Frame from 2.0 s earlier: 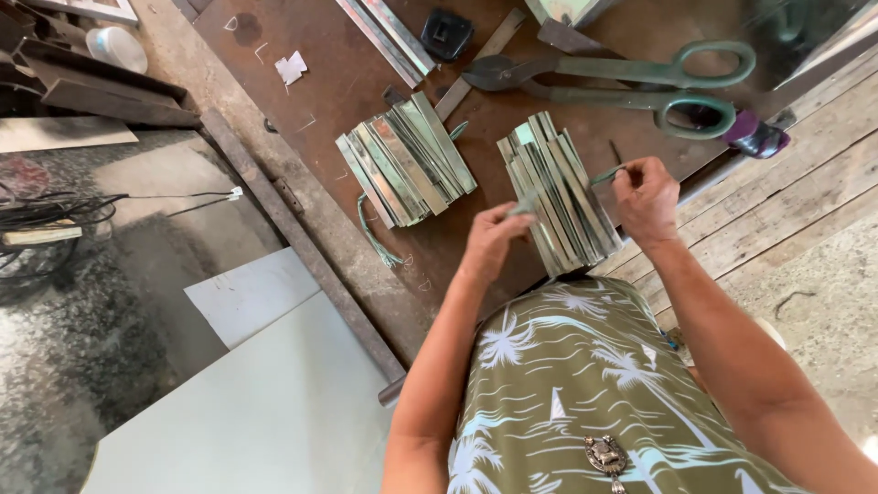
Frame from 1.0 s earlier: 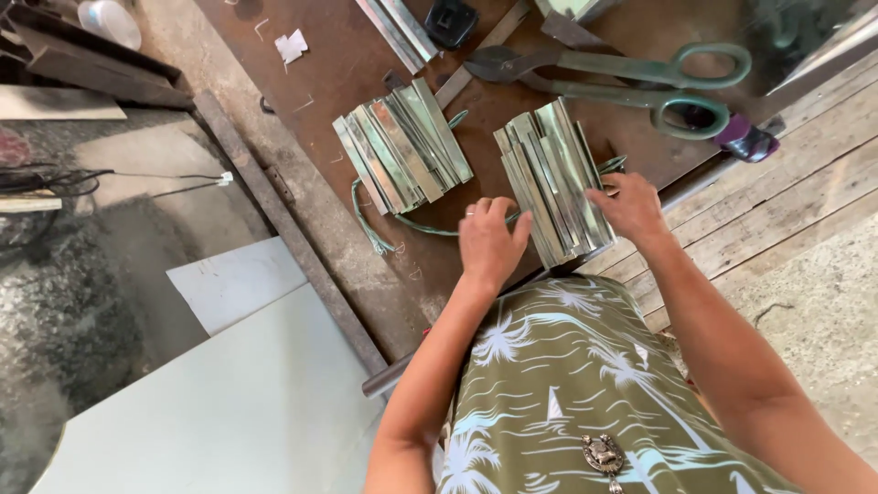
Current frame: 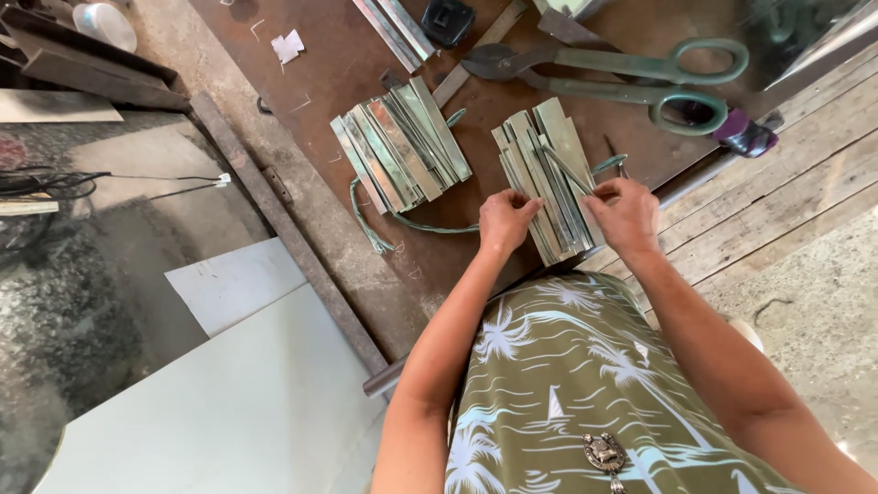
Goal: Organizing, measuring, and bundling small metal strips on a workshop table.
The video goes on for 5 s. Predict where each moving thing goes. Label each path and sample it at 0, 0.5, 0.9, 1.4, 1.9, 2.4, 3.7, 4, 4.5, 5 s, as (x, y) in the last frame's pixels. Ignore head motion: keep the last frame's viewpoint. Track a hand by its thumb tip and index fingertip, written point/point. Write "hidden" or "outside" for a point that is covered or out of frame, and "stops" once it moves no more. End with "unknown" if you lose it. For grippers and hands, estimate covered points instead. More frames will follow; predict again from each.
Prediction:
bunch of long metal strips: (394, 30) (394, 30) (394, 30) (394, 30) (394, 30) outside (363, 42) (341, 112) (364, 252) (540, 114)
left hand: (541, 201)/(526, 209) (531, 193)/(532, 196) (562, 193)/(565, 194) (536, 199)/(535, 201) (492, 223)/(486, 221) (469, 249)/(457, 251) (463, 248)/(446, 255) (390, 161)/(374, 127) (451, 227)/(447, 246) (549, 133)/(540, 129)
right hand: (585, 201)/(600, 192) (577, 186)/(581, 186) (576, 186)/(580, 183) (573, 188)/(583, 171) (548, 156)/(555, 145) (381, 39)/(396, 5) (438, 138)/(443, 132) (463, 237)/(473, 218) (452, 267)/(459, 250) (576, 234)/(597, 238)

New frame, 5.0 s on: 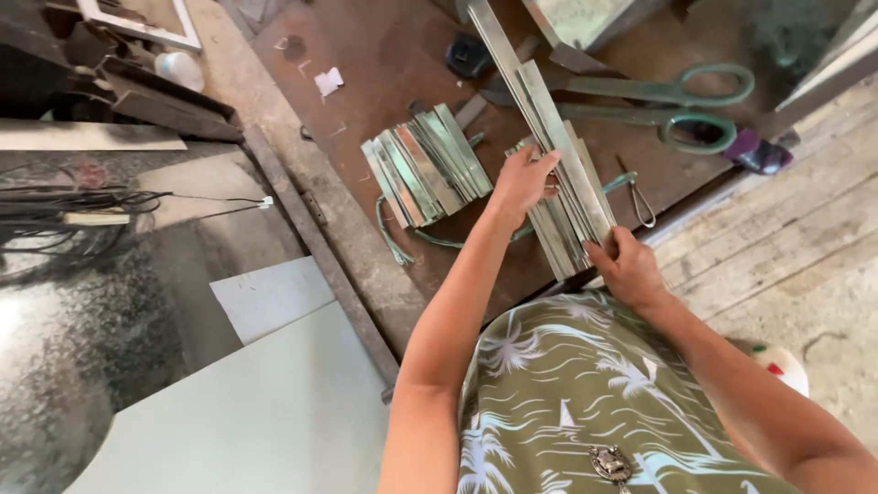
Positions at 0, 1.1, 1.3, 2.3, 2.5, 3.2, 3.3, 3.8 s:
bunch of long metal strips: (549, 134) (540, 163) stops
left hand: (554, 150)/(548, 148) (436, 329)/(435, 344) (436, 330)/(435, 345) (435, 334)/(437, 350) (432, 334)/(434, 349) (429, 336)/(431, 351) (428, 334)/(430, 349) (420, 313)/(402, 315)
right hand: (584, 246)/(606, 251) (647, 184)/(670, 159) (643, 180)/(670, 159) (647, 196)/(670, 172) stops

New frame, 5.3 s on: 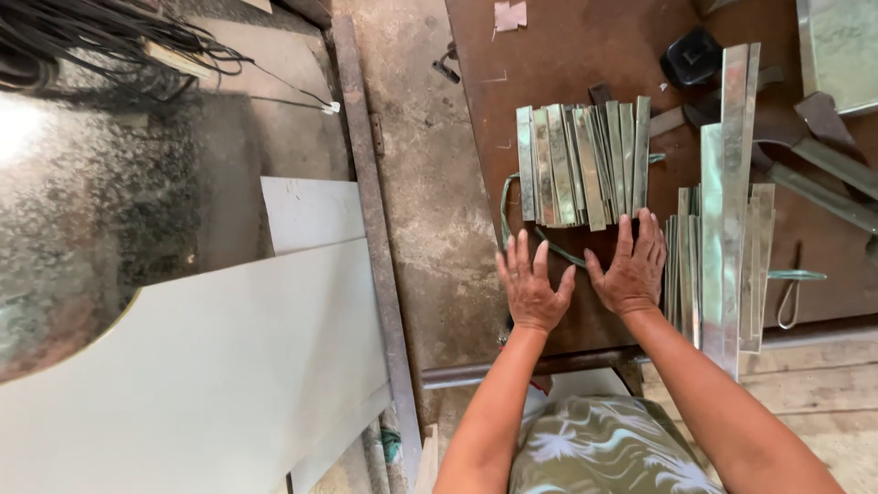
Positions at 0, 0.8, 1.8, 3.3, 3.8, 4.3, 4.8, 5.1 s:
short silver metal strip: (527, 163) (523, 165) (499, 175) (516, 170) stops
short folded metal strip: hidden hidden (531, 175) (530, 164) (524, 166) (504, 164) (518, 175) (525, 180)
left hand: (572, 266)/(541, 239) (536, 187)/(516, 180) (492, 160)/(491, 162) (538, 202)/(527, 199) (530, 196)/(521, 193) (496, 159)/(496, 168) (521, 191)/(508, 190) (522, 190)/(506, 184)

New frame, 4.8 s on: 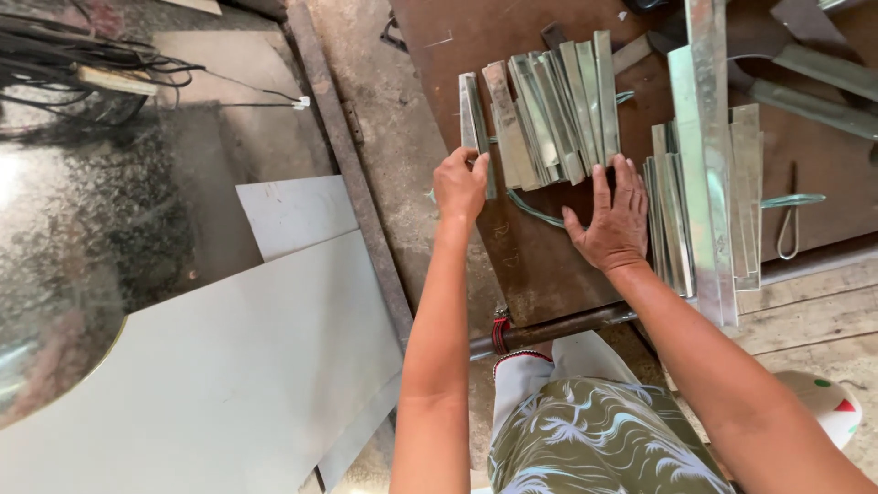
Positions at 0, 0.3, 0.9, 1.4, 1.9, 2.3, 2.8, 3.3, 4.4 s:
long green string: (551, 221) (551, 221) (551, 221) (551, 221) (592, 265) (571, 293) stops
left hand: (485, 151)/(472, 152) (486, 150)/(470, 146) (440, 171)/(431, 168) (504, 304)/(496, 311) (504, 306)/(501, 318) (481, 317)/(469, 329) (481, 316)/(471, 327) (478, 313)/(467, 322) (570, 284)/(533, 244)
right hand: (567, 209)/(600, 165) (569, 209)/(601, 164) (570, 207)/(601, 164) (586, 199)/(608, 165) (551, 313)/(554, 285) (568, 260)/(581, 223) (568, 261)/(579, 223) (562, 260)/(575, 220) (675, 92)/(692, 75)

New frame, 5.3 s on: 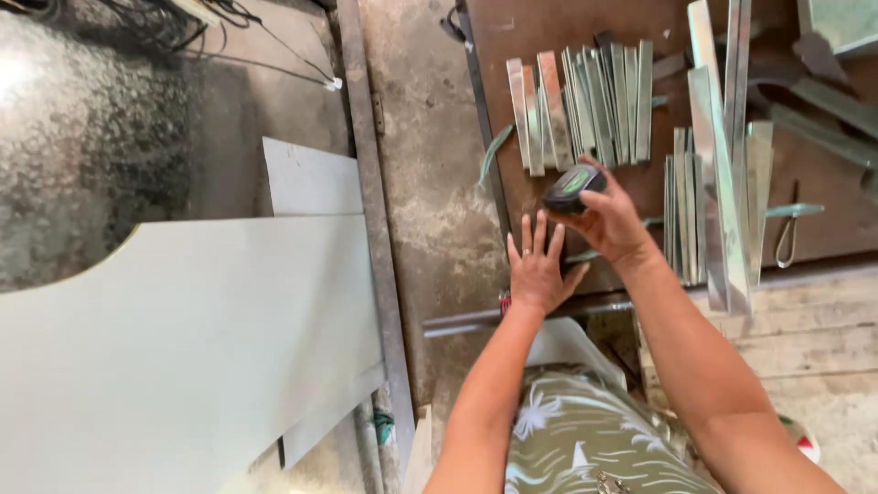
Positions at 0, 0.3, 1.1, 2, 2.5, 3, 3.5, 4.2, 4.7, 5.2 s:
black tape measure: (573, 188) (539, 244) (544, 262) (562, 287) (547, 293) (657, 332) (705, 396) (671, 357) (593, 265) (583, 232)
left hand: (583, 265)/(559, 225) (520, 251)/(526, 244) (516, 253)/(519, 256) (490, 294)/(480, 304) stops
right hand: (590, 185)/(585, 152) (551, 253)/(544, 230) (543, 286)/(533, 253) (567, 267)/(558, 262) (554, 272)/(543, 266) (651, 323)/(650, 311) (707, 383)/(711, 371) (664, 365)/(681, 331) (583, 279)/(606, 236) (567, 244)/(599, 204)

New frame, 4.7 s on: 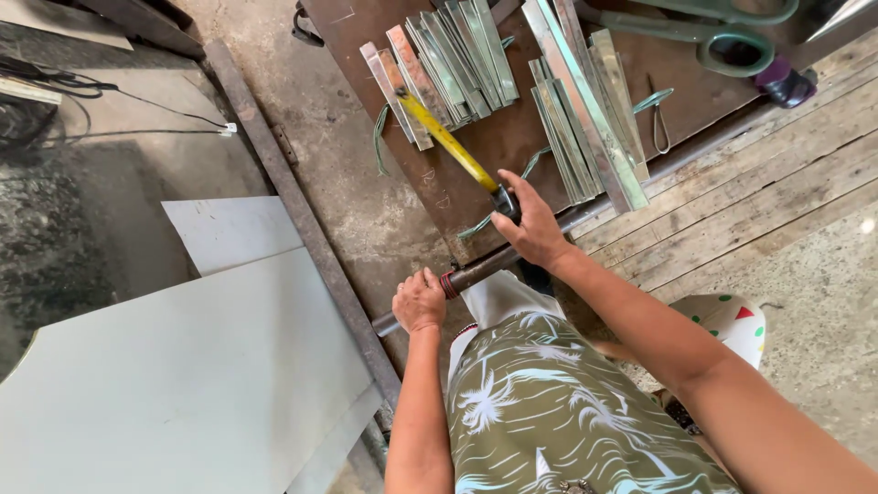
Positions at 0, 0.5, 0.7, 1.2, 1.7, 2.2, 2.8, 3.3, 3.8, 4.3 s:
black tape measure: (506, 204) (490, 179) (489, 177) (499, 181) (472, 230) (460, 200) (501, 162) stops
left hand: (428, 270)/(425, 281) (427, 271)/(425, 282) (427, 270)/(425, 282) (427, 270)/(426, 281) (380, 212)/(402, 212) (439, 211)/(407, 193) (412, 268)/(403, 282) (408, 269)/(402, 282) (406, 271)/(406, 279) (266, 279)/(265, 287)
right hand: (496, 219)/(503, 172) (475, 194)/(487, 146) (478, 193)/(477, 153) (491, 174)/(483, 170) (467, 249)/(459, 221) (451, 224)/(445, 191) (493, 192)/(514, 139) (497, 190)/(514, 138) (493, 190)/(514, 130) (473, 189)/(519, 121)

